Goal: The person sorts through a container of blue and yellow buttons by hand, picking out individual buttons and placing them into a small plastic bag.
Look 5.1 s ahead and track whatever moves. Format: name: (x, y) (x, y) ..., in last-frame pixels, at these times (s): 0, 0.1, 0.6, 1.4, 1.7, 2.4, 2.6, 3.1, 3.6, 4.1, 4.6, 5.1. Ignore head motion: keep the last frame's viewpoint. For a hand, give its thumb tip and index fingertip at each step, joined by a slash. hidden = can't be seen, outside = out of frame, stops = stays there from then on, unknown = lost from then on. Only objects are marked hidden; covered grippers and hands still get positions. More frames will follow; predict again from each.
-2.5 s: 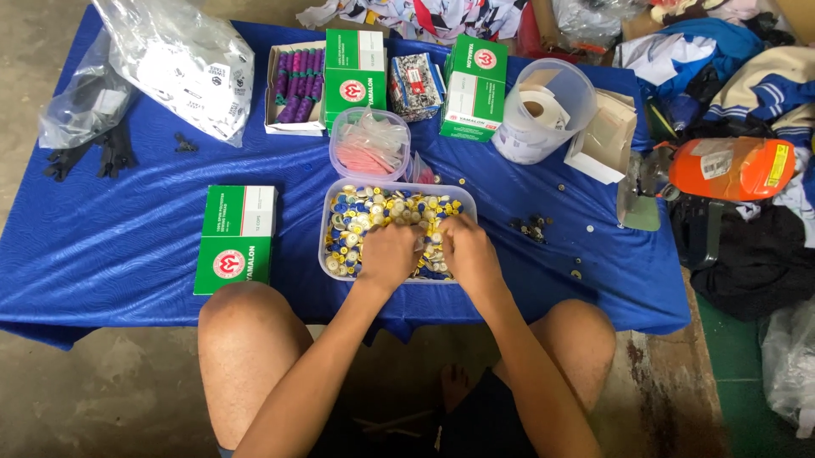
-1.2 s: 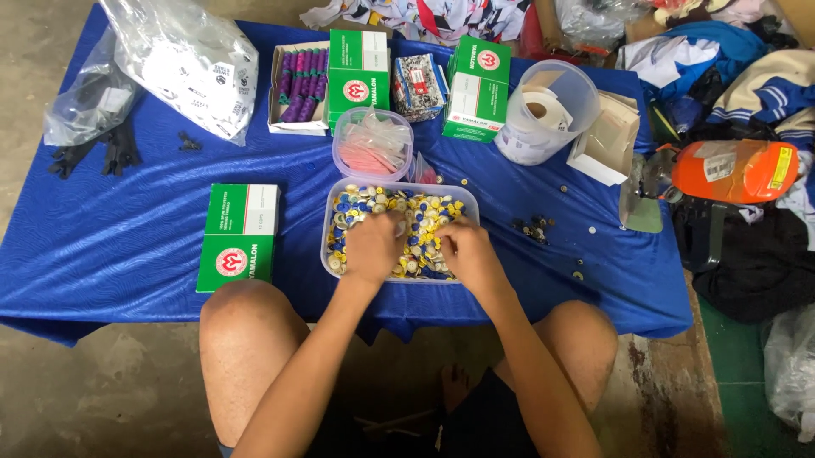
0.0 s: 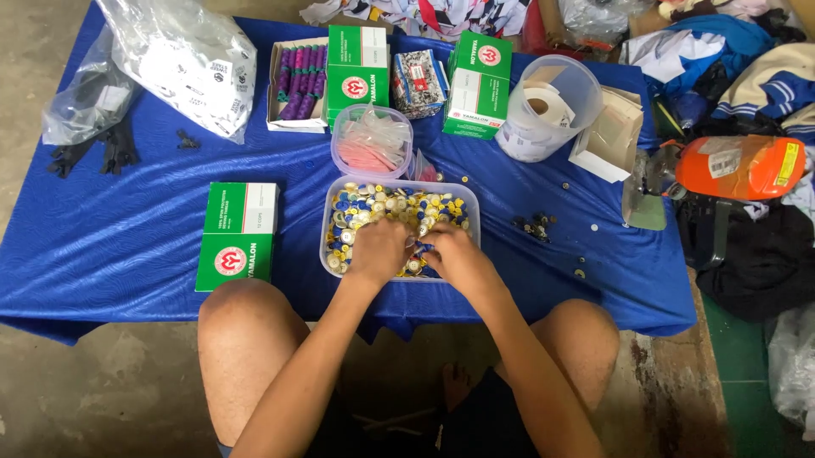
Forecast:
small clear plastic bag: (410, 240) (412, 239) (402, 226) (402, 236) (408, 233) (390, 221) (390, 220) (392, 221) (391, 217) (417, 235) stops
left hand: (413, 249)/(407, 243) (414, 247)/(408, 240) (419, 226)/(422, 225) (410, 245)/(410, 234) (412, 243)/(412, 230) (405, 220)/(400, 225) (404, 220)/(399, 227) (421, 212)/(423, 216) (419, 210)/(412, 212) (433, 248)/(418, 239) (436, 240)/(423, 234) (458, 239)/(451, 225)
right hand: (427, 252)/(423, 240) (425, 249)/(422, 239) (426, 233)/(423, 220) (429, 234)/(426, 218) (429, 238)/(424, 224) (423, 219)/(419, 211) (421, 220)/(416, 211) (424, 225)/(424, 212) (440, 221)/(432, 209) (442, 237)/(414, 225) (428, 229)/(420, 211) (431, 226)/(417, 204)

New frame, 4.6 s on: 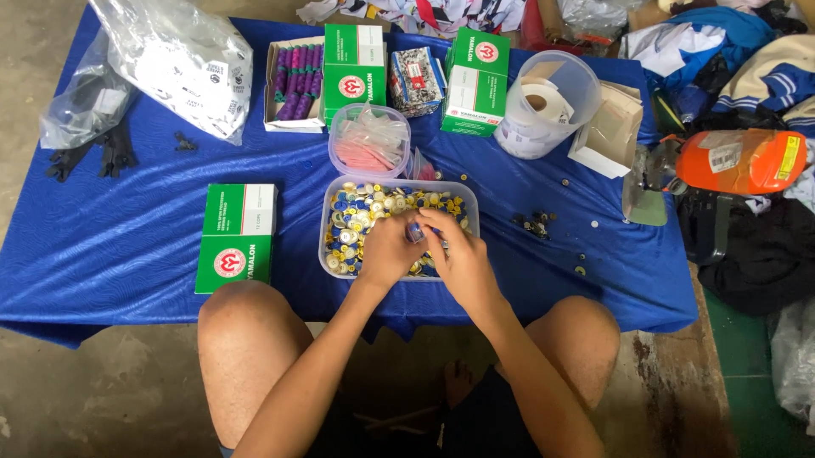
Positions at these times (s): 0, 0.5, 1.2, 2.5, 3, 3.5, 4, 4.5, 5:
small clear plastic bag: (415, 232) (419, 236) (370, 204) (407, 233) (399, 226) (398, 222) (398, 222) (403, 225) (410, 229)
blue button: hidden hidden hidden hidden hidden (418, 233) (422, 229) (425, 233) (444, 221)
left hand: (434, 239)/(422, 234) (456, 238)/(449, 224) (398, 218)/(386, 203) (402, 246)/(400, 233) (413, 236)/(413, 231) (417, 233)/(416, 231) (414, 228)/(418, 227) (418, 235)/(416, 225) (425, 235)/(419, 225)
right hand: (425, 229)/(417, 210) (428, 226)/(414, 204) (418, 255)/(416, 248) (427, 273)/(426, 261) (424, 240)/(426, 230) (422, 236)/(426, 213) (424, 231)/(418, 219) (428, 234)/(420, 224) (449, 232)/(431, 207)

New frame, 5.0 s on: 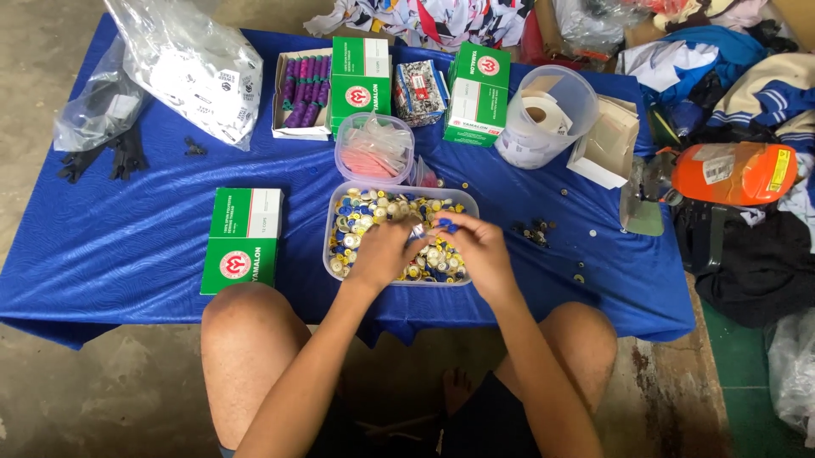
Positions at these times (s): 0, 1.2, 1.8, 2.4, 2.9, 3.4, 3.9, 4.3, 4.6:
small clear plastic bag: (414, 233) (360, 198) (395, 236) (394, 236) (395, 237) (397, 234) (390, 225) stops
blue button: hidden hidden hidden hidden hidden (420, 242) (419, 228) stops
left hand: (428, 239)/(423, 230) (382, 180)/(385, 203) (402, 248)/(396, 234) (401, 247)/(394, 235) (402, 248)/(391, 238) (405, 242)/(400, 236) (412, 231)/(411, 223) stops
right hand: (452, 236)/(435, 212) (421, 243)/(411, 231) (424, 237)/(416, 229) (407, 247)/(405, 231) (410, 248)/(406, 231) (411, 240)/(406, 230) (417, 234)/(410, 221) stops

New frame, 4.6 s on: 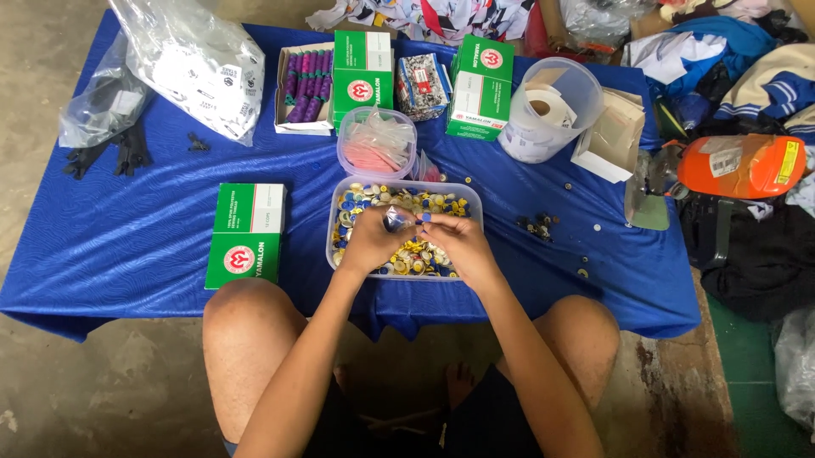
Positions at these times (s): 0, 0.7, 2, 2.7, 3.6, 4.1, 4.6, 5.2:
small clear plastic bag: (396, 220) (403, 224) (391, 225) (390, 218) (412, 229) (414, 233) (372, 193) (393, 227)
left hand: (420, 225)/(419, 217) (421, 228)/(424, 222) (398, 228)/(392, 235) (411, 217)/(414, 207) (438, 249)/(423, 224) (442, 249)/(424, 241) (383, 182)/(388, 182) (401, 242)/(400, 234)
right hand: (421, 225)/(418, 214) (421, 232)/(415, 223) (403, 240)/(404, 232) (420, 224)/(420, 213) (427, 227)/(418, 216) (436, 227)/(414, 219) (430, 237)/(418, 232) (414, 226)/(413, 221)

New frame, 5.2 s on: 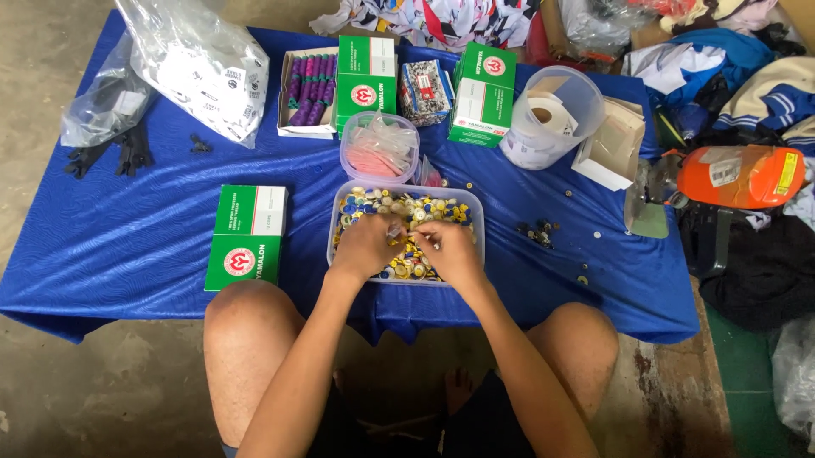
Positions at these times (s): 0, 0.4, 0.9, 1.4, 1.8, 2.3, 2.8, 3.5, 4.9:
small clear plastic bag: (395, 232) (405, 241) (410, 243) (404, 232) (399, 229) (405, 229) (415, 237) (415, 225) (389, 220)
left hand: (402, 246)/(401, 239) (407, 254)/(408, 246) (415, 252)/(412, 245) (415, 239)/(413, 239) (423, 234)/(420, 229) (426, 237)/(426, 222) (438, 253)/(428, 236) (437, 234)/(437, 221) (387, 230)/(392, 220)
right hand: (415, 231)/(414, 225) (431, 240)/(428, 231) (431, 248)/(425, 244) (428, 237)/(427, 236) (428, 239)/(426, 227) (437, 220)/(435, 213) (440, 231)/(416, 218) (440, 216)/(440, 210) (426, 233)/(418, 231)

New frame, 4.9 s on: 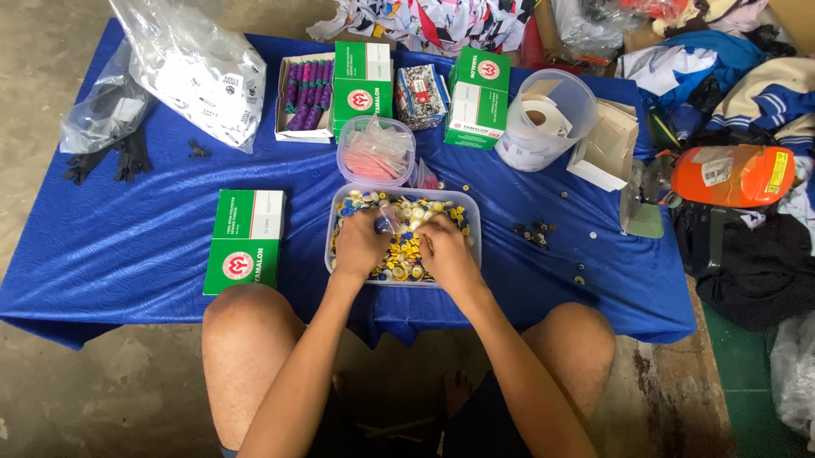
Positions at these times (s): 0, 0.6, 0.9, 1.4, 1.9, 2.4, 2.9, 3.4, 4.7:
small clear plastic bag: (386, 221) (385, 222) (391, 222) (386, 221) (393, 230) (395, 238) (391, 221) (397, 223) (401, 225)
blue button: hidden hidden hidden hidden hidden hidden (458, 209) (424, 234) hidden
left hand: (383, 232)/(389, 222) (381, 230)/(388, 226) (392, 231)/(402, 224) (390, 228)/(400, 219) (384, 241)/(390, 228) (387, 248)/(394, 235) (405, 223)/(411, 216) (418, 229)/(421, 221) (412, 234)/(420, 215)
right hand: (422, 235)/(415, 232) (402, 237)/(401, 231) (413, 230)/(409, 226) (425, 230)/(421, 220) (411, 241)/(411, 233) (428, 234)/(432, 226) (471, 205)/(462, 207) (424, 220)/(420, 225) (441, 215)/(436, 219)

